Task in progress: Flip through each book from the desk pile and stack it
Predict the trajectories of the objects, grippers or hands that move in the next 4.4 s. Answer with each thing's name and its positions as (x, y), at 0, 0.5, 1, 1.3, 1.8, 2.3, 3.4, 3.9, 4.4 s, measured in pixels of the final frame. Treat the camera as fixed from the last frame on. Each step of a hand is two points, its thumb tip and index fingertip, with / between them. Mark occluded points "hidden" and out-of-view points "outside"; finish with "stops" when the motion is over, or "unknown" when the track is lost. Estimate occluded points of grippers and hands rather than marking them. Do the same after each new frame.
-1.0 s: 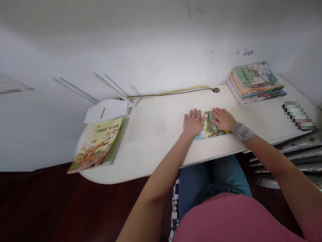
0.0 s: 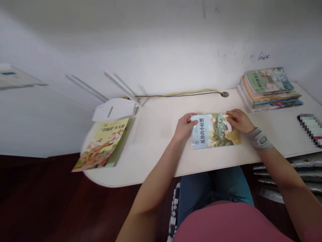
light blue picture book: (215, 130) (216, 130) (217, 132) (217, 132) (217, 132) (214, 132) (275, 74) (271, 80) (271, 80)
left hand: (199, 122)/(196, 116) (195, 119)/(190, 124) (196, 121)/(193, 125) (199, 122)/(204, 118) (198, 122)/(204, 119) (203, 115)/(200, 121) (253, 81)/(255, 80) (246, 80)/(242, 77) (174, 117)/(166, 115)
right hand: (228, 119)/(225, 114) (233, 112)/(237, 117) (230, 115)/(234, 120) (221, 119)/(219, 113) (228, 124)/(230, 114) (223, 130)/(227, 119) (237, 120)/(234, 117) stops

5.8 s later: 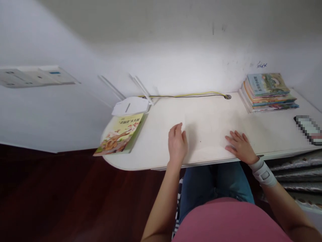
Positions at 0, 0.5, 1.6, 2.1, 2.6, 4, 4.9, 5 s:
yellow picture book: (121, 134) (121, 134) (107, 133) (198, 119) (191, 129) (198, 127) (202, 127) (202, 128)
clear plastic book cover: (207, 133) (212, 132) (234, 127) stops
left hand: (186, 133)/(185, 124) (200, 144)/(196, 134) (104, 149)/(107, 151) (179, 124)/(182, 125) (175, 133)/(174, 128) (221, 137)/(217, 119) (221, 140)/(227, 133) (222, 140)/(227, 134)
right hand: (227, 147)/(226, 138) (229, 145)/(227, 136) (230, 144)/(229, 137) (230, 144)/(229, 137) (230, 144)/(229, 138) (218, 142)/(217, 134) (231, 145)/(233, 134) (231, 145)/(233, 134)

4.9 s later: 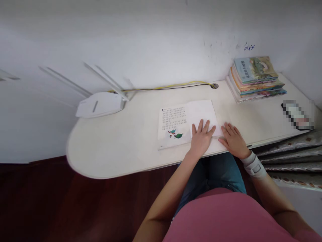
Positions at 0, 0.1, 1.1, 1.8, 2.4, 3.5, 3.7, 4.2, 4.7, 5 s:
yellow picture book: (187, 123) (187, 123) (189, 127) (193, 126) (193, 125) (194, 125) stops
left hand: (209, 135)/(215, 127) (209, 135)/(215, 127) (212, 140)/(219, 132) (216, 139)/(215, 126) (172, 133)/(163, 124) (173, 135)/(163, 123) (174, 134)/(165, 123) (175, 133)/(166, 125) stops
right hand: (219, 139)/(221, 127) (219, 139)/(221, 127) (220, 135)/(224, 123) (220, 134)/(224, 122) (221, 134)/(223, 123) (222, 134)/(223, 123) (223, 132)/(223, 123) (290, 124)/(298, 120) (232, 131)/(232, 123) (218, 136)/(218, 128)

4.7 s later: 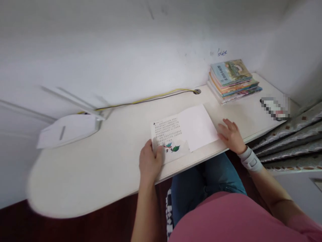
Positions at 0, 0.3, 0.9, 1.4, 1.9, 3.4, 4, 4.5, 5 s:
yellow picture book: (183, 132) (183, 133) (183, 133) (184, 133) (186, 132) (189, 132) (191, 132) stops
left hand: (160, 147)/(152, 140) (161, 148)/(152, 140) (162, 149)/(154, 141) (162, 149)/(156, 141) (159, 149)/(155, 144) (163, 149)/(162, 143) (161, 149)/(162, 143) stops
right hand: (220, 133)/(219, 125) (207, 140)/(206, 132) (209, 138)/(207, 132) (209, 138)/(207, 131) (209, 138)/(206, 132) (210, 137)/(208, 133) (211, 136)/(210, 132) stops

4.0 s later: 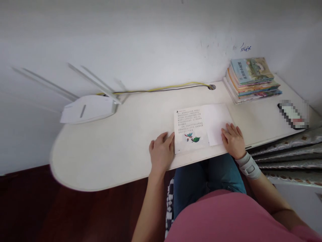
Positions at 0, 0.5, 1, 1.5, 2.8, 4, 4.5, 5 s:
yellow picture book: (202, 127) (205, 127) (204, 127) (202, 128) (219, 126) (214, 128) (212, 127) (210, 127)
clear plastic book cover: (226, 119) (227, 119) (226, 120) (228, 122) (189, 132) (185, 131) (183, 131) (181, 133)
left hand: (172, 140)/(174, 134) (172, 142)/(176, 134) (170, 143)/(175, 134) (168, 142)/(165, 139) (171, 143)/(173, 135) (190, 134)/(187, 123) (186, 135)/(180, 124) (190, 138)/(181, 124)
right hand: (223, 135)/(221, 130) (223, 135)/(222, 128) (223, 135)/(222, 129) (198, 151)/(202, 133) (235, 125)/(236, 118) (197, 131)/(192, 121) (190, 134)/(183, 126) (190, 116)/(191, 100)

